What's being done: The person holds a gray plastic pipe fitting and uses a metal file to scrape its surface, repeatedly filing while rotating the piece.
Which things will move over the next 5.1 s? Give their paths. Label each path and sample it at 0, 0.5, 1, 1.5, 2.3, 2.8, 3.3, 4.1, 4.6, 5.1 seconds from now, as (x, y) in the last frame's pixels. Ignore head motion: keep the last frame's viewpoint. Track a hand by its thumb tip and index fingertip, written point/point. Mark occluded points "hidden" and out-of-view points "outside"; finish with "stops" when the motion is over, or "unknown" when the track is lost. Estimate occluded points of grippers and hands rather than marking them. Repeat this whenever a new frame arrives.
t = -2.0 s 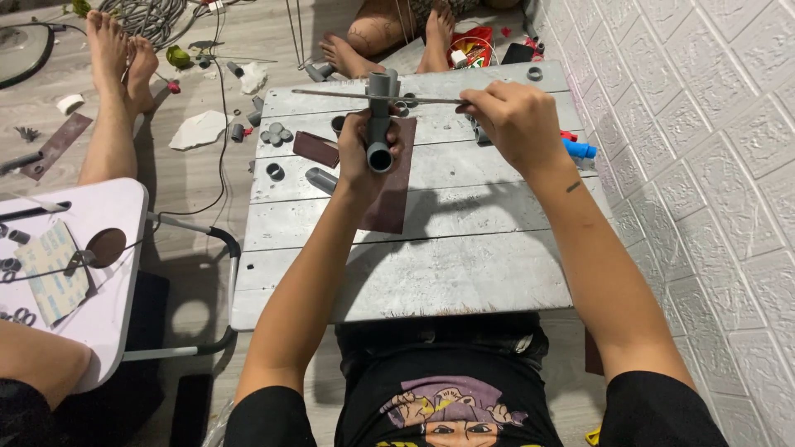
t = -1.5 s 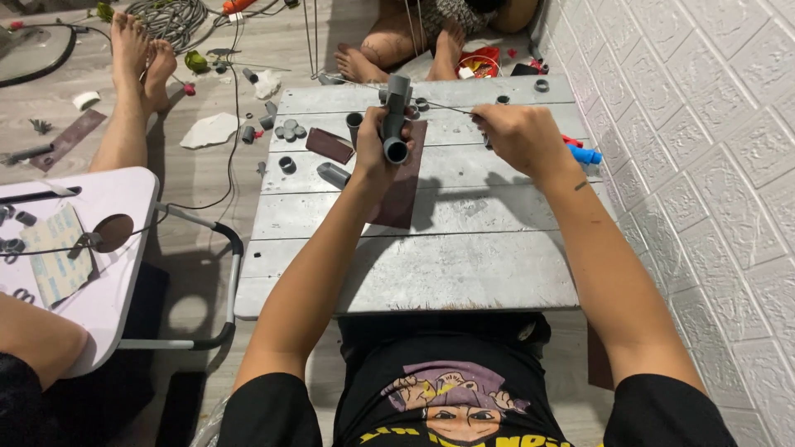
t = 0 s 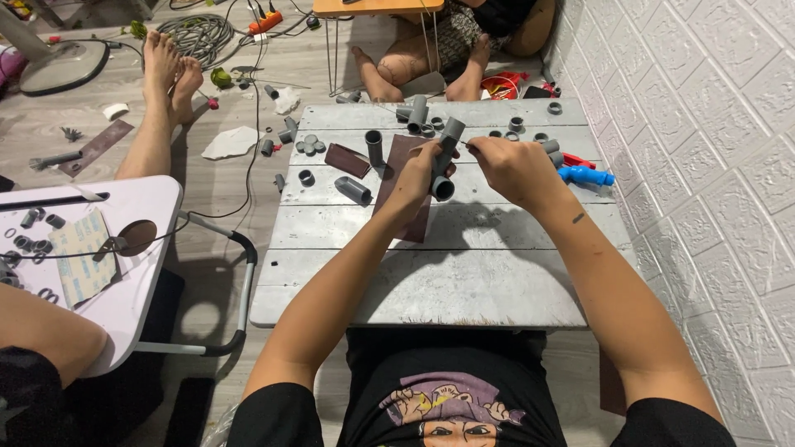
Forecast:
gray plastic pipe fitting assembly: (446, 159) (443, 153) (418, 138) (416, 136) (419, 135) (407, 133) (417, 139) (415, 138) (410, 135) (408, 135)
long flat metal file: (422, 132) (421, 128) (413, 113) (414, 113) (410, 110) (430, 97) (414, 113) (414, 114) stops
left hand: (442, 146)/(457, 156) (439, 140)/(455, 150) (412, 126)/(431, 134) (408, 120)/(431, 129) (410, 120)/(431, 128) (399, 118)/(418, 126) (410, 127)/(431, 135) (407, 125)/(429, 132) (400, 123)/(421, 130) (399, 123)/(420, 130)
right hand: (476, 150)/(474, 147) (477, 146)/(476, 145) (488, 135)/(486, 136) (491, 131)/(487, 130) (499, 122)/(492, 122) (509, 121)/(500, 122) (493, 129)/(488, 132) (494, 130)/(489, 132) (499, 130)/(492, 129) (502, 128)/(498, 127)

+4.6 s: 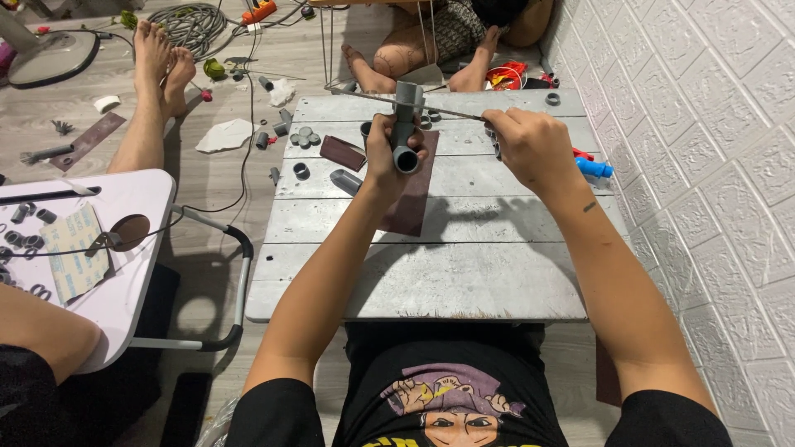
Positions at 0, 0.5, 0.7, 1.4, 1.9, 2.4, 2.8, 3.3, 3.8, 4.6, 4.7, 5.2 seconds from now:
gray plastic pipe fitting assembly: (405, 127) (403, 127) (404, 127) (403, 127) (416, 132) (421, 133) (421, 132) (426, 135) (427, 137) (432, 140) (422, 134) (435, 141)
long flat metal file: (412, 104) (415, 105) (416, 106) (415, 106) (405, 107) (395, 106) (397, 103) (402, 105) (400, 102) (392, 104) (398, 104) (406, 122)
left hand: (395, 114)/(416, 121) (394, 114)/(416, 121) (393, 114)/(415, 122) (392, 121)/(417, 125) (409, 120)/(432, 130) (417, 121)/(436, 132) (416, 121)/(436, 132) (420, 123)/(438, 134) (422, 123)/(441, 134) (426, 128)/(443, 140) (416, 123)/(436, 132) (455, 146)/(449, 145)
right hand: (496, 121)/(489, 120) (499, 119)/(494, 118) (498, 121)/(494, 120) (500, 118)/(489, 108) (489, 120)/(477, 115) (477, 127)/(470, 123) (475, 128)/(470, 126) (478, 130)/(474, 129) (478, 135)/(473, 131) (474, 129)/(473, 129) (480, 127)/(479, 127) (491, 120)/(484, 122)

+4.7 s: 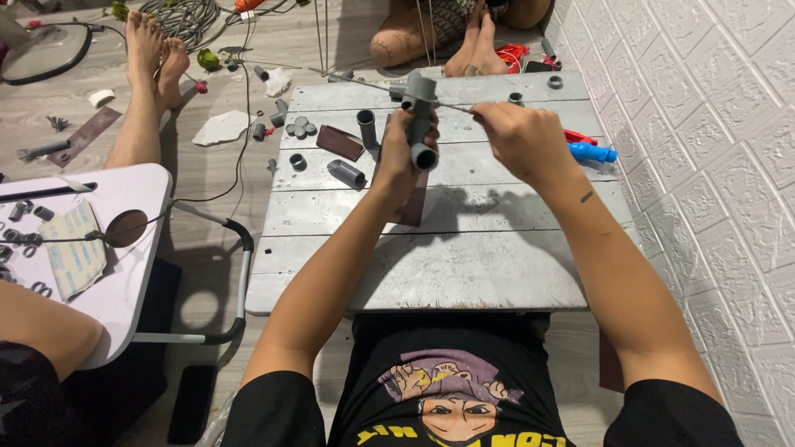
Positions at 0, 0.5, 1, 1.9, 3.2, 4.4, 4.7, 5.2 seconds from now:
gray plastic pipe fitting assembly: (420, 122) (433, 128) (433, 148) (420, 138) (428, 143) (428, 141) (426, 142) (422, 139)
long flat metal file: (395, 91) (403, 110) (382, 142) (397, 123) (380, 136) (376, 136) (373, 144) (389, 129)
left hand: (414, 110)/(435, 119) (455, 133)/(448, 132) (463, 139)/(448, 145) (444, 132)/(441, 135) (451, 133)/(446, 148) (453, 131)/(449, 144) (452, 132)/(444, 145) (446, 128)/(436, 141)
right hand: (480, 113)/(479, 113) (491, 105)/(484, 108) (467, 120)/(450, 117) (472, 104)/(469, 112) (479, 113)/(461, 119) (472, 115)/(457, 122) (472, 118)/(453, 125) (479, 108)/(466, 113)

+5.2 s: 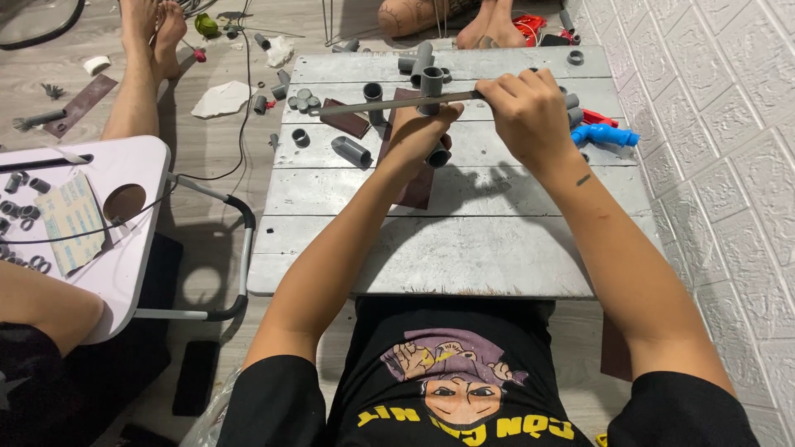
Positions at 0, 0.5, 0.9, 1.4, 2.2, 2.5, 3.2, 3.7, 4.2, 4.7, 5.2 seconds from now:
gray plastic pipe fitting assembly: (434, 115) (418, 108) (413, 103) (415, 106) (430, 114) (418, 110) (425, 110) (417, 109) (445, 119) (434, 114) (417, 107)
long flat metal file: (399, 103) (435, 88) (431, 82) (433, 85) (414, 101) (433, 89) (428, 91) (433, 89) (394, 117) (416, 102) (449, 81)
left hand: (460, 104)/(448, 118) (447, 99)/(429, 122) (442, 99)/(432, 102) (443, 99)/(434, 102) (460, 112)/(454, 118) (447, 105)/(439, 116) (456, 106)/(451, 113) (448, 105)/(446, 106) (474, 119)/(470, 131) (462, 111)/(456, 119) (452, 106)/(442, 108)
right hand: (496, 82)/(482, 88) (525, 68)/(514, 75) (516, 67)/(505, 69) (516, 66)/(512, 71) (497, 77)/(493, 78) (531, 65)/(515, 72) (529, 66)/(503, 71) (524, 60)/(512, 71) (489, 79)/(478, 89) (508, 67)/(495, 76) (553, 49)/(534, 61)

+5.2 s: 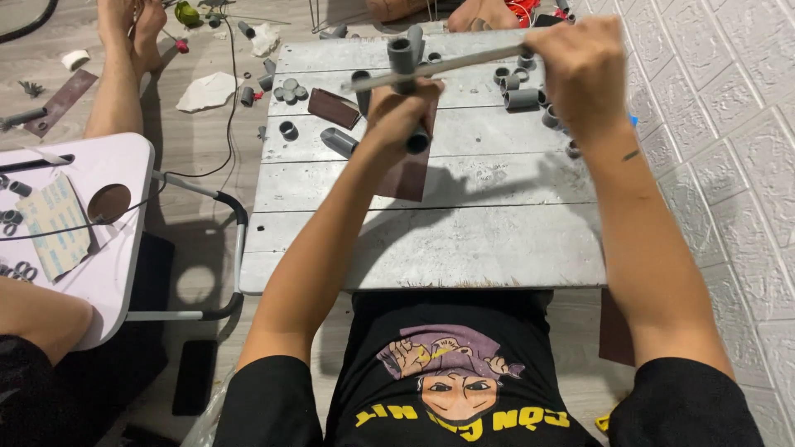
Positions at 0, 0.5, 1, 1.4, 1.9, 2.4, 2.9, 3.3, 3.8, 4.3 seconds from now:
gray plastic pipe fitting assembly: (407, 94) (448, 110) (435, 105) (442, 108) (424, 101) (428, 108) (440, 113) stops
long flat metal file: (440, 66) (384, 116) (402, 99) (385, 106) (403, 86) (376, 98) (383, 108) stops
left hand: (443, 93)/(433, 95) (477, 112)/(471, 119) (466, 102)/(456, 117) (472, 107)/(457, 119) (456, 103)/(449, 104) (455, 94)/(445, 116) (465, 102)/(457, 124) (465, 110)/(460, 125) (457, 101)/(453, 113) (453, 107)/(445, 119)
right hand: (547, 29)/(527, 43) (474, 67)/(467, 75) (498, 57)/(486, 67) (490, 60)/(478, 75) (502, 54)/(487, 59) (477, 86)/(461, 81) (470, 99)/(462, 96) (473, 102)/(461, 95) (473, 105)/(457, 99) (480, 110)/(457, 97)

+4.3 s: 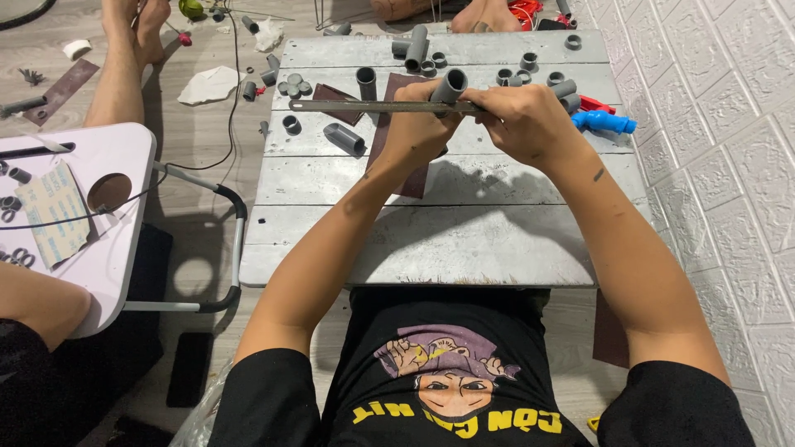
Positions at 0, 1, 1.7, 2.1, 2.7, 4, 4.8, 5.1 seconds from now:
gray plastic pipe fitting assembly: (443, 107) (434, 107) (419, 97) (401, 86) (410, 97) (443, 116) (350, 61) (349, 61)
long flat metal file: (385, 107) (394, 75) (416, 76) (449, 63) (444, 72) (400, 87) (434, 50) (431, 54)
left hand: (458, 105)/(449, 116) (462, 108)/(443, 114) (454, 98)/(441, 102) (439, 89)/(436, 88) (449, 108)/(428, 110) (471, 128)/(460, 130) (377, 44)/(363, 56) (373, 46)/(363, 55)
right hand: (484, 108)/(462, 95) (476, 96)/(463, 86) (499, 89)/(488, 73) (533, 60)/(520, 47) (521, 61)/(512, 52) (493, 101)/(505, 118) (526, 73)/(505, 70) (527, 72)/(508, 62)

